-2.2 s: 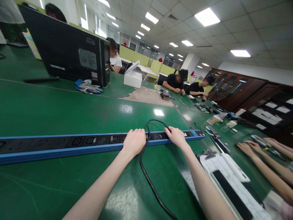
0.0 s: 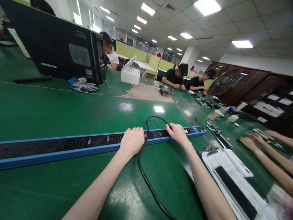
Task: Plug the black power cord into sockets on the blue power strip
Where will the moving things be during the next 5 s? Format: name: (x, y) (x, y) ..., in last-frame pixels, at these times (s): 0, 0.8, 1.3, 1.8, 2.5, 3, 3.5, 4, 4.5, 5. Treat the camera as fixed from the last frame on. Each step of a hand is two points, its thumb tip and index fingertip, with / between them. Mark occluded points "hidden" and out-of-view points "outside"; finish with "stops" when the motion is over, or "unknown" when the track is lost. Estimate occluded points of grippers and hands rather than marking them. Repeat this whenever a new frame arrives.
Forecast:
black power cord: (139, 161) (149, 157) (167, 156) (163, 159) (198, 172) (197, 174) (198, 172) (198, 172) stops
right hand: (168, 125)/(171, 131) (175, 122)/(178, 128) (184, 125)/(185, 128) (182, 126)/(186, 129) (184, 131)/(184, 129) (182, 133)/(183, 130) (182, 133)/(183, 131) (182, 132)/(182, 130) stops

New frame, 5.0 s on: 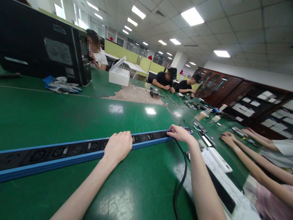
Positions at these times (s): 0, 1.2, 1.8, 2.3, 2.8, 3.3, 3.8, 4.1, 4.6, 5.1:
black power cord: (185, 174) (186, 171) (186, 172) (185, 173) (183, 172) (184, 171) (186, 170) (191, 173) (197, 167) (198, 168)
left hand: (131, 136)/(129, 139) (132, 136)/(129, 140) (132, 135)/(129, 139) (141, 145)/(134, 136) stops
right hand: (168, 133)/(170, 132) (169, 131)/(172, 133) (169, 132)/(172, 134) (168, 132)/(172, 136) (169, 132)/(172, 135) (169, 132)/(172, 136) (178, 131)/(179, 135) (183, 133)/(185, 137) (188, 129)/(189, 130) (184, 130)/(187, 130)

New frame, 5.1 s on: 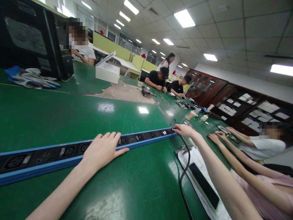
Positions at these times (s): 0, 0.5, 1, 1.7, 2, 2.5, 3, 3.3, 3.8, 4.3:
left hand: (127, 148)/(120, 137) (141, 145)/(136, 130) (152, 142)/(144, 135) stops
right hand: (174, 130)/(177, 130) (172, 130)/(175, 131) (171, 131)/(175, 132) (171, 131)/(175, 132) (171, 131)/(174, 132) (172, 130)/(172, 130) (172, 129)/(173, 130) (173, 130)/(173, 131) (179, 125)/(179, 127) (180, 128)/(181, 130)

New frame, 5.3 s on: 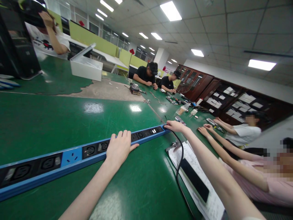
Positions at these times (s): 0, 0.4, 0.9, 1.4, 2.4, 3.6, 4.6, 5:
black power cord: (180, 164) (180, 165) (179, 166) (179, 167) (178, 171) (178, 171) (179, 167) (179, 167)
left hand: (138, 143)/(129, 137) (138, 143)/(130, 137) (137, 142)/(130, 135) outside/(207, 189) (142, 142)/(137, 129) (139, 144)/(133, 134) (139, 143)/(132, 136) (138, 143)/(131, 136)
right hand: (165, 127)/(168, 127) (165, 127)/(168, 128) (165, 127)/(168, 128) (165, 127)/(168, 128) (202, 176)/(197, 167) (178, 132)/(177, 130) (164, 126)/(167, 126) (165, 127)/(168, 128)

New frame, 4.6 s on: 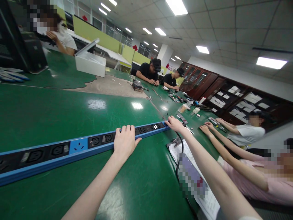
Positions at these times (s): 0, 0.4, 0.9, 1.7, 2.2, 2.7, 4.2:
black power cord: (179, 162) (179, 161) (181, 159) (185, 154) (183, 153) (190, 158) (146, 146)
left hand: (141, 137)/(134, 130) (140, 137)/(134, 129) (139, 137)/(133, 130) (139, 137)/(133, 130) (139, 137)/(133, 129) (186, 145)/(190, 151) (160, 125)/(156, 128)
right hand: (165, 122)/(169, 122) (166, 123)/(169, 124) (165, 123)/(168, 124) (172, 119)/(175, 121) (172, 119)/(172, 118) (176, 107)/(172, 104) (175, 116)/(177, 117)

